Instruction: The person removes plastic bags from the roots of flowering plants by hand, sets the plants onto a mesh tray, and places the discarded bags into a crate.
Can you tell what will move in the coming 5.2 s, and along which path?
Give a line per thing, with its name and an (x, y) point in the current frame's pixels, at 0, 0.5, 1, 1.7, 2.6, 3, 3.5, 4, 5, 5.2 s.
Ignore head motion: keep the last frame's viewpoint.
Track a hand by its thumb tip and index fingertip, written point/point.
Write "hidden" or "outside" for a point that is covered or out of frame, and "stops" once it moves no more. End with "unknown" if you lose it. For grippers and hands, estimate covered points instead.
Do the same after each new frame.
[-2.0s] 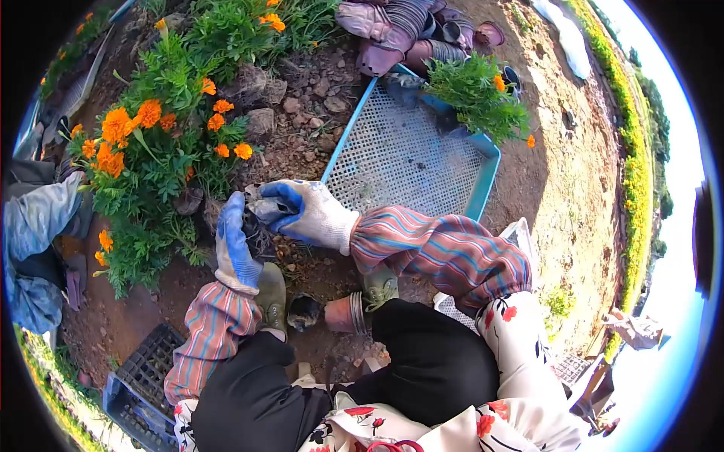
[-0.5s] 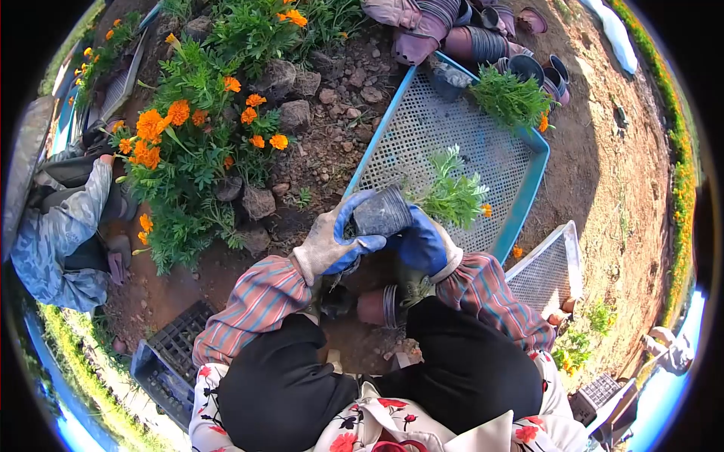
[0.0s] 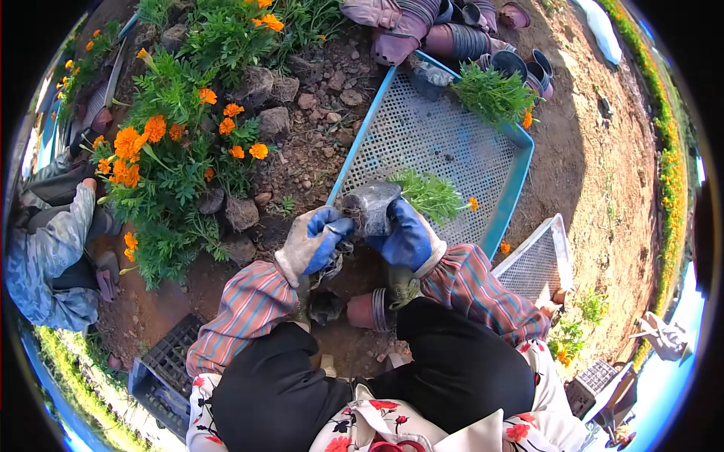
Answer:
small marigold plant with root ball: (419, 199) (439, 174) (481, 122) (474, 90) (467, 71) (483, 97) (394, 209) (406, 178) (393, 207) (408, 199)
bushy marigold plant with root ball: (486, 92) (486, 92) (486, 92) (486, 92) (486, 92) (489, 84) (396, 168) (416, 149) (403, 175) (417, 170)
gray-black plastic nursery bag: (371, 209) (384, 195) (357, 166) (322, 181) (284, 225) (269, 241) (309, 298) (291, 280) (295, 290) (289, 294)
black plastic nursery bag with root strands: (430, 79) (430, 79) (430, 79) (430, 79) (430, 79) (422, 83) (324, 238) (344, 213) (338, 231) (340, 232)
bunch of crumpled black plastic bags: (328, 262) (332, 251) (309, 241) (277, 238) (266, 258) (268, 268) (291, 296) (281, 287) (291, 297) (285, 301)
left hand: (350, 228)/(346, 224) (345, 217)/(350, 206) (316, 202)/(322, 199) (282, 202)/(296, 186) (279, 227)/(272, 228) (279, 226)/(281, 211) (318, 257)/(309, 212) (292, 245)/(289, 215) (299, 252)/(303, 248) (291, 252)/(296, 254)
right hand: (390, 198)/(368, 189) (399, 201)/(379, 189) (460, 102)/(446, 98) (452, 77)/(438, 79) (435, 73)/(428, 75) (449, 84)/(429, 80) (351, 203)/(333, 204) (370, 179)/(345, 176) (357, 211)/(338, 205) (370, 207)/(355, 201)

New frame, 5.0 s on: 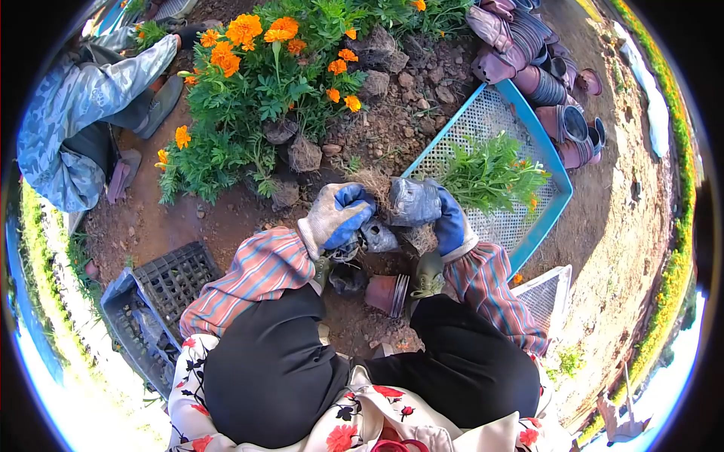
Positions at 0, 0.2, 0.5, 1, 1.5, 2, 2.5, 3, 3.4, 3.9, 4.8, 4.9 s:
small marigold plant with root ball: (475, 197) (481, 197) (477, 194) (504, 207) (213, 242) (197, 208) (199, 210) stops
bushy marigold plant with root ball: (480, 176) (487, 178) (482, 175) (497, 191) (165, 231) (176, 192) (202, 170) (228, 167) stops
gray-black plastic nursery bag: (378, 236) (375, 237) (378, 253) (317, 221) (136, 334) (159, 354) hidden hidden hidden hidden hidden hidden
black plastic nursery bag with root strands: (413, 201) (412, 204) (407, 209) (317, 196) (127, 308) (146, 330) (154, 306) hidden hidden hidden hidden hidden
bunch of crumpled black plastic bags: (343, 249) (337, 251) (339, 261) (283, 248) (147, 360) (172, 375) hidden hidden hidden hidden hidden hidden
left hand: (369, 207)/(374, 206) (362, 205)/(366, 208) (372, 212)/(384, 209) (282, 189)/(289, 187) (120, 333)/(123, 332) (159, 368)/(155, 364) (184, 291)/(166, 279) (176, 272)/(169, 264) (114, 278)/(108, 271) (328, 292)/(351, 250) (86, 268)/(78, 253) (107, 305)/(95, 291)
right hand: (431, 191)/(414, 180) (437, 193)/(424, 183) (436, 200)/(422, 188) (463, 179)/(440, 176) (215, 192)/(212, 206) (191, 221)/(198, 207) (222, 174)/(220, 176) (513, 251)/(503, 221) (506, 342)/(501, 333) (449, 354)/(441, 356) (495, 349)/(496, 347) (500, 346)/(500, 343)

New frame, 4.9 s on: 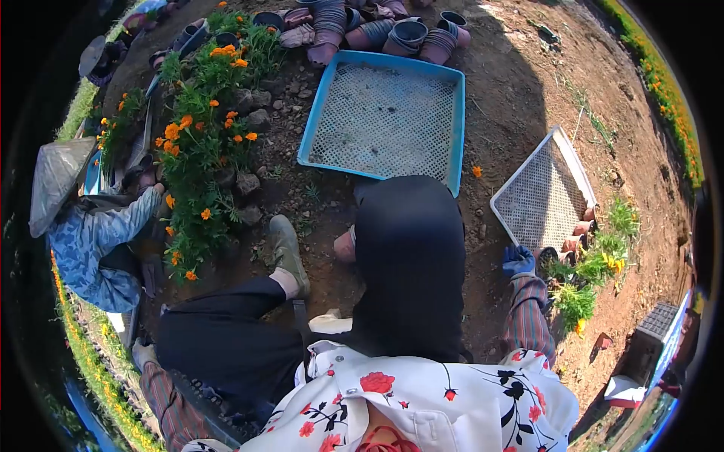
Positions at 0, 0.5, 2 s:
left hand: (152, 341)/(142, 334) (219, 351)/(215, 343) (163, 291)/(123, 263)
right hand: (520, 246)/(517, 243) (480, 241)/(472, 238) (434, 165)/(424, 169)

